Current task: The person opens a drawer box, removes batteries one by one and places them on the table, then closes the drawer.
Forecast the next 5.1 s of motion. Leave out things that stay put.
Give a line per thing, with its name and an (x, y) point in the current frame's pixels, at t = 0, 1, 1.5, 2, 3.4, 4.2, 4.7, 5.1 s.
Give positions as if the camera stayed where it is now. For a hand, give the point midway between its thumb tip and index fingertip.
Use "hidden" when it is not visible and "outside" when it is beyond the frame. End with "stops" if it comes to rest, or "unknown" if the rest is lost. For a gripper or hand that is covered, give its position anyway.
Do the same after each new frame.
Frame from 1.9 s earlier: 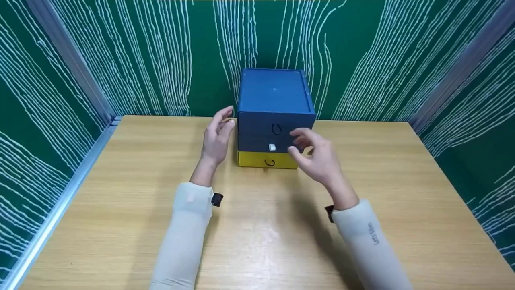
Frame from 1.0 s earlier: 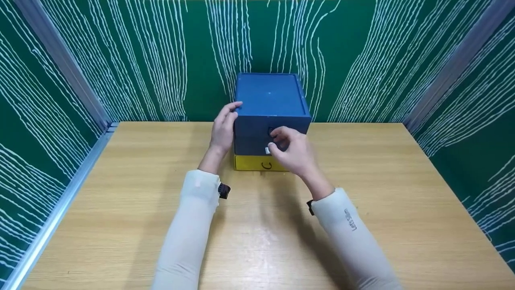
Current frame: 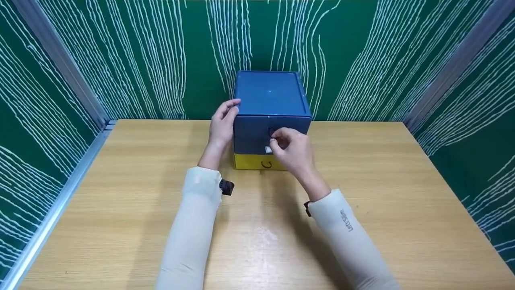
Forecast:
blue plastic drawer: (270, 127) (271, 140) (271, 146) (272, 151) (272, 163) (272, 165) stops
right hand: (283, 138) (286, 152) (285, 159) (286, 165) (288, 178) (288, 181) (288, 178) (295, 147)

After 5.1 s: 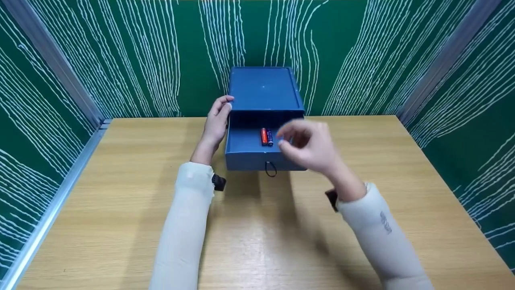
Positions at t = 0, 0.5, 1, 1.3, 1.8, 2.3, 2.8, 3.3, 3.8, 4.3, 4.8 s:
right hand: (289, 140) (279, 129) (276, 134) (277, 134) (278, 136) (279, 136) (279, 136) (279, 133) stops

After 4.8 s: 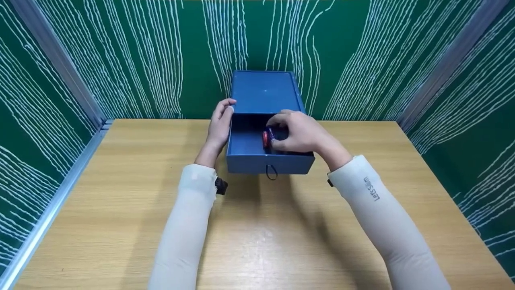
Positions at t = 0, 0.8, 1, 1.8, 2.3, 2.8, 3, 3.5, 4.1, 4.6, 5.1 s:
purple battery: (270, 134) (282, 128) (285, 128) (296, 126) (303, 127) (309, 126) (312, 127) (316, 130) (315, 134) (316, 137) (314, 140)
right hand: (281, 134) (292, 128) (294, 128) (305, 127) (311, 126) (317, 126) (320, 127) (325, 131) (324, 134) (324, 137) (323, 139)

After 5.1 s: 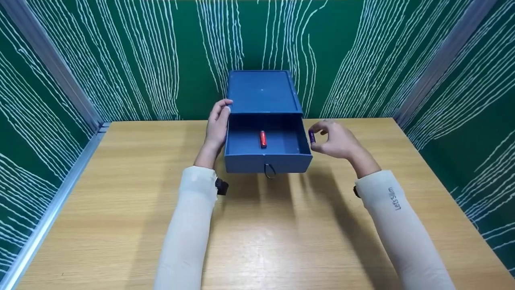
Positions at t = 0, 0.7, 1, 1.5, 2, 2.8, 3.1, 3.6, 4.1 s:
right hand: (321, 137) (320, 139) (320, 141) (319, 144) (316, 147) (315, 153) (317, 155) (320, 159) (320, 163)

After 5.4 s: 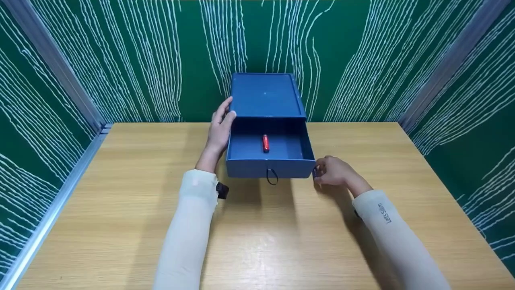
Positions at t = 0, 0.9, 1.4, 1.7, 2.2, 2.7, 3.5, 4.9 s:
right hand: (325, 173) (326, 173) (327, 168) (330, 162) (332, 156) (335, 147) (336, 134) (313, 122)

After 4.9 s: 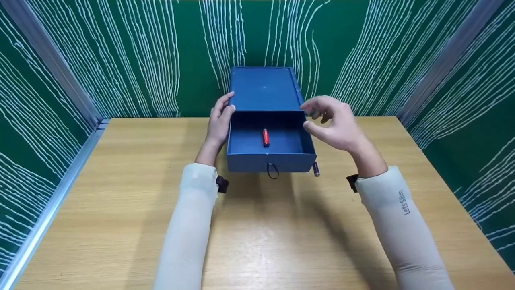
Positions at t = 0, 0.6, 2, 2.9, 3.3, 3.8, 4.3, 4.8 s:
right hand: (313, 115) (289, 122) (275, 133) (274, 136) (275, 138) (276, 137) stops

